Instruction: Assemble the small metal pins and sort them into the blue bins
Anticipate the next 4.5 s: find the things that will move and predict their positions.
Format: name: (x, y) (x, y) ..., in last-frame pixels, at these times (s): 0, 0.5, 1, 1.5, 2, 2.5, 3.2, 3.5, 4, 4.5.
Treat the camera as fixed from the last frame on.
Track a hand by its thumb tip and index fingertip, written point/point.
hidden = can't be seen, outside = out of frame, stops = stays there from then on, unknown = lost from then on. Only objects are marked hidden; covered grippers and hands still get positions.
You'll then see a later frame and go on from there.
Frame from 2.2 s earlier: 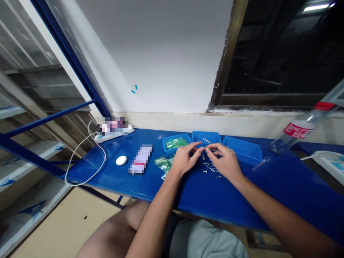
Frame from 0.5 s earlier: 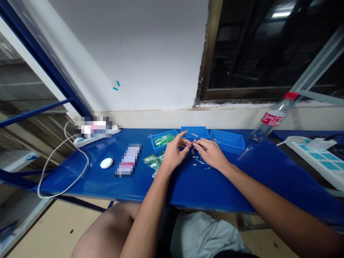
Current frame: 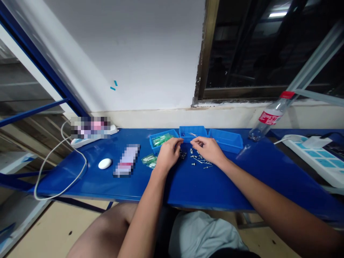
left hand: (180, 144)/(185, 141) (183, 146)/(188, 144) (189, 148)/(194, 142) (185, 148)/(192, 140) (185, 147)/(190, 142) (189, 151)/(189, 144) (186, 149)/(188, 144) (190, 148)/(191, 147) (185, 149)/(189, 142) (189, 149)/(190, 147)
right hand: (191, 142)/(190, 145) (188, 154)/(185, 155) (191, 149)/(190, 152) (192, 145)/(189, 144) (190, 152)/(186, 153) (189, 146)/(188, 145) (190, 149)/(187, 146) (192, 148)/(188, 147) (189, 149)/(188, 144) (190, 150)/(188, 148)

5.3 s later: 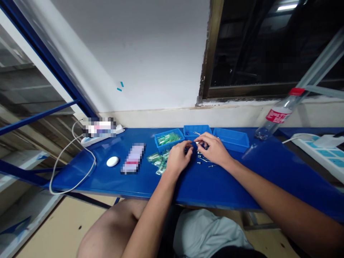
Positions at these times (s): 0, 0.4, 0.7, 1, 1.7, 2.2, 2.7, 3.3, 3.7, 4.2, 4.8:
left hand: (192, 149)/(194, 143) (191, 153)/(192, 149) (189, 152)/(194, 149) (186, 153)/(195, 149) (187, 152)/(195, 148) (189, 149)/(196, 143) (194, 146)/(196, 143) (190, 149)/(194, 142) (194, 146)/(196, 145) (192, 147)/(195, 146) (191, 150)/(193, 147)
right hand: (199, 144)/(194, 143) (218, 137)/(216, 139) (215, 135)/(216, 137) (206, 139)/(205, 140) (196, 145)/(195, 147) (194, 147)/(193, 147) (196, 147)/(193, 146) (194, 148)/(193, 145) (197, 147)/(194, 146) (195, 147)/(193, 145) (193, 147)/(195, 146)

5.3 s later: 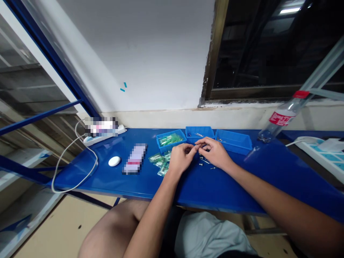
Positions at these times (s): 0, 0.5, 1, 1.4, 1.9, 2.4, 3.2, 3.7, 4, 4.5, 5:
small metal pin: (196, 146) (195, 146) (196, 147) (213, 134) hidden hidden hidden hidden hidden hidden hidden
left hand: (197, 147)/(197, 149) (195, 149)/(197, 148) (192, 150)/(196, 147) (197, 154)/(197, 150) (189, 153)/(196, 151) (190, 148)/(196, 146) (197, 151)/(201, 140) (196, 149)/(199, 147) (197, 150)/(202, 147) (195, 149)/(198, 146) (195, 149)/(197, 144)
right hand: (198, 149)/(196, 146) (197, 146)/(196, 145) (196, 151)/(195, 146) (214, 137)/(211, 134) (217, 138)/(217, 139) (212, 138)/(210, 140) (198, 149)/(199, 147) (199, 148)/(202, 143) (200, 148)/(196, 144) stops

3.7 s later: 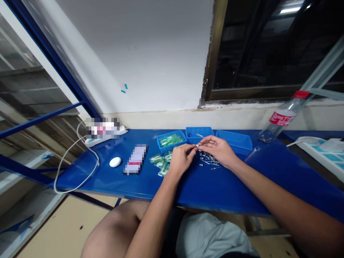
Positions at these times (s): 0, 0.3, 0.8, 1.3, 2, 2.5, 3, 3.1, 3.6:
right hand: (200, 148)/(202, 144) (200, 149)/(196, 145) (199, 148)/(197, 148) (198, 150)/(195, 146) (196, 150)/(196, 147) (198, 151)/(195, 149) (196, 149)/(196, 147) (196, 149)/(196, 148) (196, 151)/(196, 150)

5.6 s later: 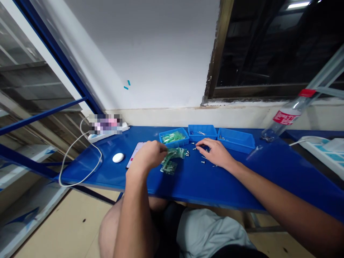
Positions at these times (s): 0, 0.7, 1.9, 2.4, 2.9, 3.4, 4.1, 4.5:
small green plastic parts bag: (167, 153) (196, 143) (194, 140) (197, 143) (195, 142) (203, 133) hidden hidden
left hand: (165, 154)/(167, 155) (195, 147)/(196, 141) (195, 144)/(196, 139) (200, 145)/(200, 144) (194, 146)/(196, 143) (192, 145)/(193, 141) (174, 139)/(177, 136) (178, 141)/(177, 136)
right hand: (198, 148)/(196, 148) (198, 146)/(198, 141) (198, 143)/(199, 136) (199, 146)/(198, 141) (198, 144)/(199, 137) (206, 135)/(205, 132) (197, 150)/(191, 146) (197, 152)/(191, 152)

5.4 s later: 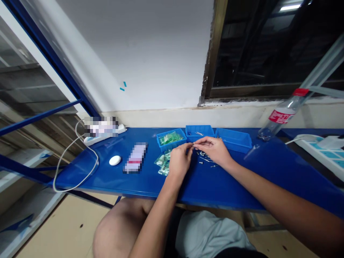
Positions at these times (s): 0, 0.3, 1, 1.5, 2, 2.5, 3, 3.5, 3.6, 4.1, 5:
left hand: (193, 148)/(196, 145) (192, 148)/(194, 143) (191, 149)/(194, 146) (193, 148)/(195, 147) (193, 150)/(195, 145) (192, 150)/(196, 148) (196, 147)/(197, 147) (192, 149)/(195, 146) (192, 150)/(195, 147) (192, 150)/(194, 145) (200, 160)/(203, 157)
right hand: (196, 147)/(196, 144) (194, 148)/(195, 144) (196, 147)/(192, 146) (196, 149)/(193, 146) (197, 148)/(193, 148) (194, 149)/(195, 146) (198, 148)/(194, 147) (196, 147)/(194, 145) (195, 147)/(195, 145) (195, 149)/(194, 145) (218, 136)/(219, 140)

